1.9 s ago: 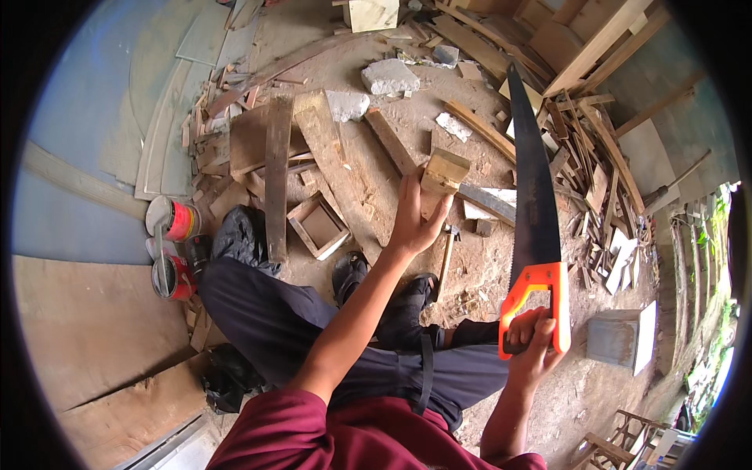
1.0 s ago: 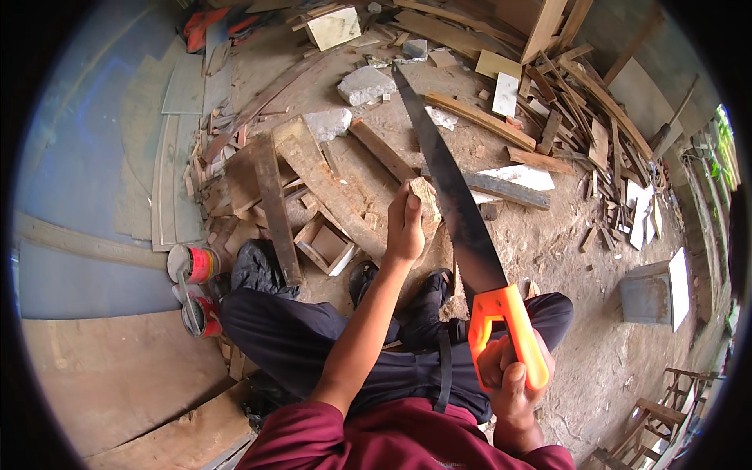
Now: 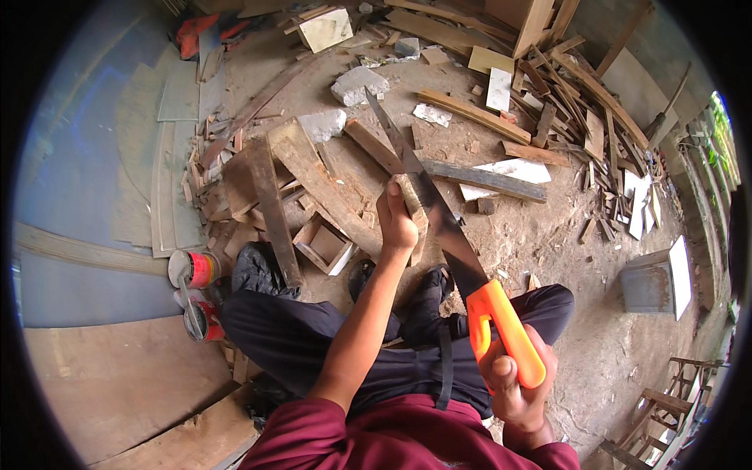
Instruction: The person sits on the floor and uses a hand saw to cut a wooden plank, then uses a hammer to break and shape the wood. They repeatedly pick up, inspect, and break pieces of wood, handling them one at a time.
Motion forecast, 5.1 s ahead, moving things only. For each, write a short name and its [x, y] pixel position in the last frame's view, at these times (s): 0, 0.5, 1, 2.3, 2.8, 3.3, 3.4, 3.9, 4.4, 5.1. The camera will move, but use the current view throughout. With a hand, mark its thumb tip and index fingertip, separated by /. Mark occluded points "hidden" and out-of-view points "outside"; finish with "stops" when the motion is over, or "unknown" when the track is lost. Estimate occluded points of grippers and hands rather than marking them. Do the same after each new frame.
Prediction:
hand saw with orange handle: [456, 247] [459, 250] [488, 229] [476, 239] stops
pale flat wooden plank: [411, 206] [420, 210] [375, 226] [353, 263] [495, 242] [500, 202] [477, 191] [418, 190] [416, 196] [388, 194]
thick brown wooden beam: [323, 190] [323, 190] [323, 190] [323, 190] [323, 190] [344, 187] [343, 182] [350, 190] [359, 197] [324, 231]
left hand: [382, 185]/[415, 186] [388, 193]/[417, 192] [348, 212]/[351, 186] [276, 271]/[291, 254] [311, 171]/[298, 185] [354, 178]/[332, 159] [371, 184]/[347, 155] [389, 189]/[363, 158] [397, 198]/[370, 162] [348, 158]/[366, 155]
right hand: [490, 362]/[493, 350] [490, 354]/[497, 349] [476, 257]/[487, 257] [435, 236]/[421, 244] [582, 241]/[580, 241] [475, 230]/[512, 184] [459, 226]/[496, 167] [447, 221]/[424, 156] [443, 218]/[396, 162] [415, 208]/[360, 161]

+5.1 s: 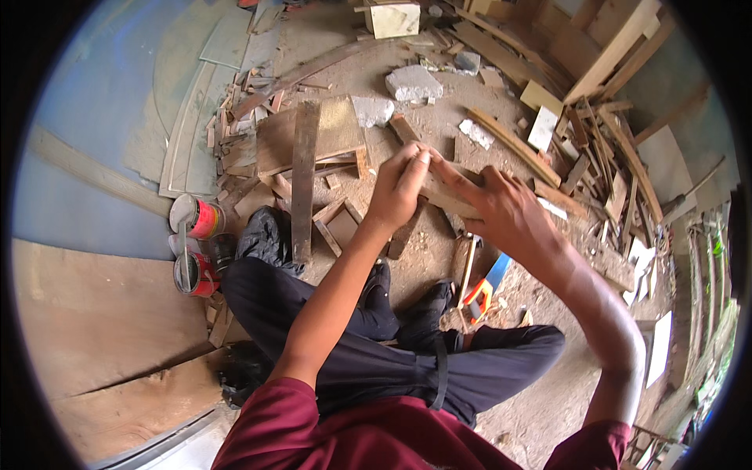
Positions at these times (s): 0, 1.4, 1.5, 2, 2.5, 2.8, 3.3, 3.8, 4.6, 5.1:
pale flat wooden plank: [470, 206] [390, 175] [384, 181] [382, 198] [393, 203] stops
thick brown wooden beam: [407, 223] [343, 173] [343, 174] [332, 178] stops
black plastic bag: [266, 237] [266, 237] [266, 237] [266, 237] [265, 249] [264, 247] [270, 250] [238, 261] [265, 273] [273, 270]
left hand: [426, 155]/[440, 158] [333, 130]/[315, 150] [328, 132]/[310, 152] [310, 156]/[304, 163] [286, 272]/[274, 269] [289, 254]/[280, 249] [278, 269]/[274, 273] [289, 245]/[285, 239] [272, 278]/[268, 271] [269, 272]/[266, 272]
right hand: [471, 223]/[442, 163] [385, 190]/[401, 152] [373, 193]/[387, 156] [366, 207]/[385, 171] [368, 251]/[369, 225] [371, 255]/[369, 233] [358, 262]/[355, 239] [350, 262]/[347, 238] [360, 262]/[359, 238] [390, 262]/[396, 239]

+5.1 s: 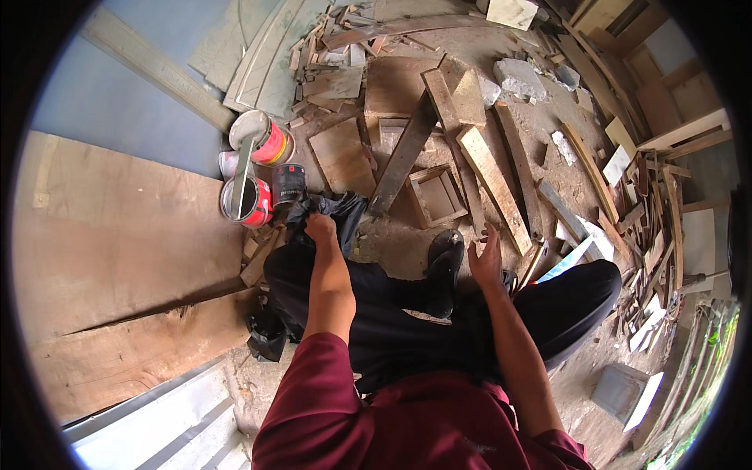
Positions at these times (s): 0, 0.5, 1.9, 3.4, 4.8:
claw hammer with wooden handle: [532, 263] [532, 263] [532, 263] [532, 263] [532, 204]
black plastic bag: [329, 216] [325, 221] [325, 214] [320, 200] [320, 200]
left hand: [321, 217]/[316, 216] [314, 217]/[315, 224] [325, 215]/[325, 214] [428, 222]/[426, 223] [430, 232]/[429, 231]
right hand: [471, 243]/[484, 223] [468, 239]/[482, 219] [487, 231]/[502, 216] [438, 238]/[435, 235] [506, 224]/[517, 231]

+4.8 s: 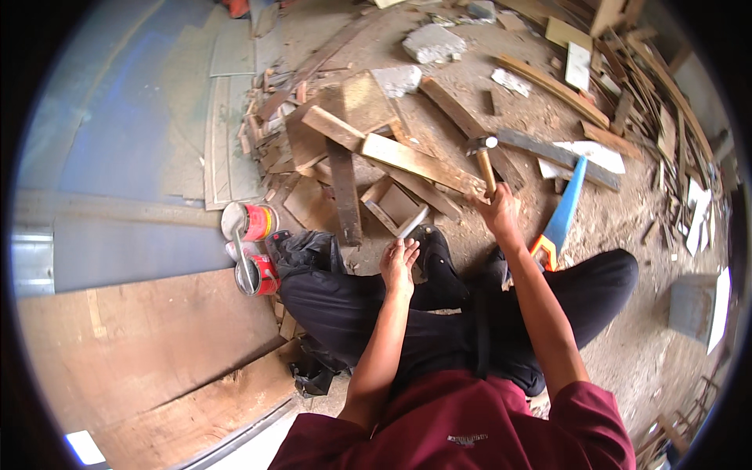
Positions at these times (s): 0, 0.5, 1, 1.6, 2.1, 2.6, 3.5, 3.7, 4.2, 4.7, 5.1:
pale flat wooden plank: [425, 164] [421, 169] [429, 164] [474, 157] [497, 152] [551, 136] [547, 136] [548, 132] [554, 138] [534, 134] [551, 130]
thick brown wooden beam: [385, 164] [385, 164] [377, 156] [384, 182] [411, 182] [437, 169] [457, 169] [457, 172] [472, 167] [447, 180] [435, 182]
claw hammer with wooden handle: [485, 164] [405, 135] [417, 145] [493, 119] [540, 112] [493, 176] [498, 163] [502, 163] [516, 170] [490, 171] [492, 161]
left hand: [400, 240]/[401, 238] [310, 167]/[324, 172] [343, 125]/[331, 134] [373, 175]/[354, 150] [420, 188]/[405, 145] [450, 183]/[420, 141] [476, 198]/[444, 142] [482, 196]/[451, 141] [493, 197]/[463, 142] [467, 197]/[439, 141] [458, 198]/[441, 130]
right hand: [474, 196]/[491, 197] [407, 174]/[428, 154] [421, 176]/[436, 151] [477, 151]/[488, 136] [508, 143]/[523, 119] [541, 169]/[504, 143] [550, 165]/[513, 129] [556, 165]/[520, 129] [570, 167]/[526, 134] [547, 164]/[506, 133] [550, 163]/[508, 128]

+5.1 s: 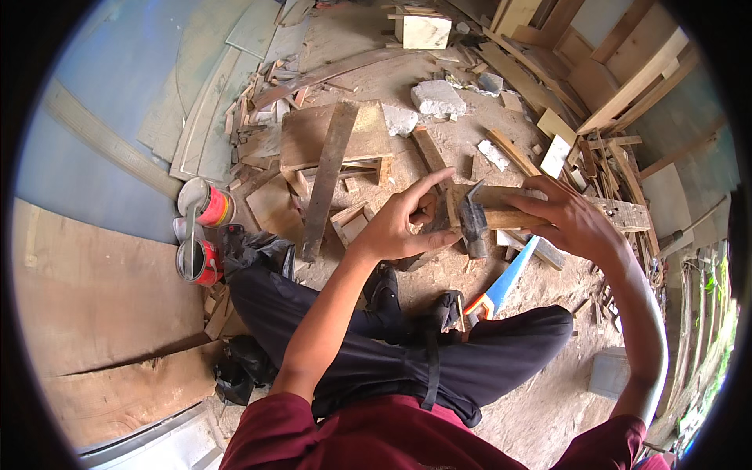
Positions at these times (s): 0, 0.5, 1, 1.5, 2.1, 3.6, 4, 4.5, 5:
pale flat wooden plank: [546, 209] [532, 210] [561, 207] [567, 207] [521, 211] [443, 178] [407, 161] [456, 230] [469, 235]
thick brown wooden beam: [432, 223] [455, 241] [517, 240] [540, 247] [552, 236] [448, 240] [425, 249] [378, 227] [371, 232]
claw hammer with wooden handle: [491, 220] [490, 222] [491, 218] [492, 217] [663, 252] [437, 292] stops
left hand: [460, 241]/[456, 182] [443, 232]/[437, 184] [426, 225]/[425, 180] [426, 220]/[417, 178] [435, 222]/[418, 176] [443, 248]/[405, 217] [430, 256]/[397, 238] [321, 199]/[316, 191] [275, 185]/[281, 182]
right hand: [532, 232]/[511, 198] [516, 232]/[495, 197] [499, 234]/[479, 201] [497, 237]/[475, 200] [609, 225]/[621, 222] [448, 177]/[436, 174] [416, 168]/[403, 166] [458, 231]/[450, 226] [452, 242]/[463, 239]

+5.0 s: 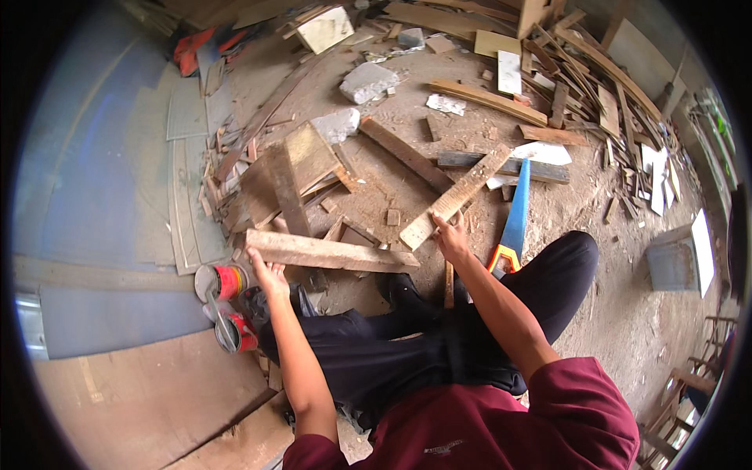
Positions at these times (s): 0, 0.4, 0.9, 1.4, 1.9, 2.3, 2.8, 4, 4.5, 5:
pale flat wooden plank: [456, 196] [479, 164] [482, 162] [485, 161] [486, 164] [494, 168] stops
thick brown wooden beam: [333, 253] [332, 261] [335, 265] [417, 279] stops
claw hammer with wooden handle: [449, 280] [449, 280] [449, 280] [449, 280] [446, 251] [448, 240] [462, 197] [468, 182] stops
left hand: [252, 245]/[262, 237] [246, 255]/[259, 253] [259, 244]/[266, 250] [404, 215]/[393, 206] [444, 208]/[427, 196] [449, 200]/[434, 189] [414, 182]/[417, 185] [445, 195]/[442, 194] [448, 185]/[447, 180] [450, 187]/[449, 184]
right hand: [440, 213]/[453, 203] [455, 177]/[474, 173] [455, 180]/[478, 177] [464, 224]/[475, 224] [435, 261]/[448, 265] [440, 255]/[452, 255] [462, 220]/[473, 215] [462, 201]/[469, 194] stops

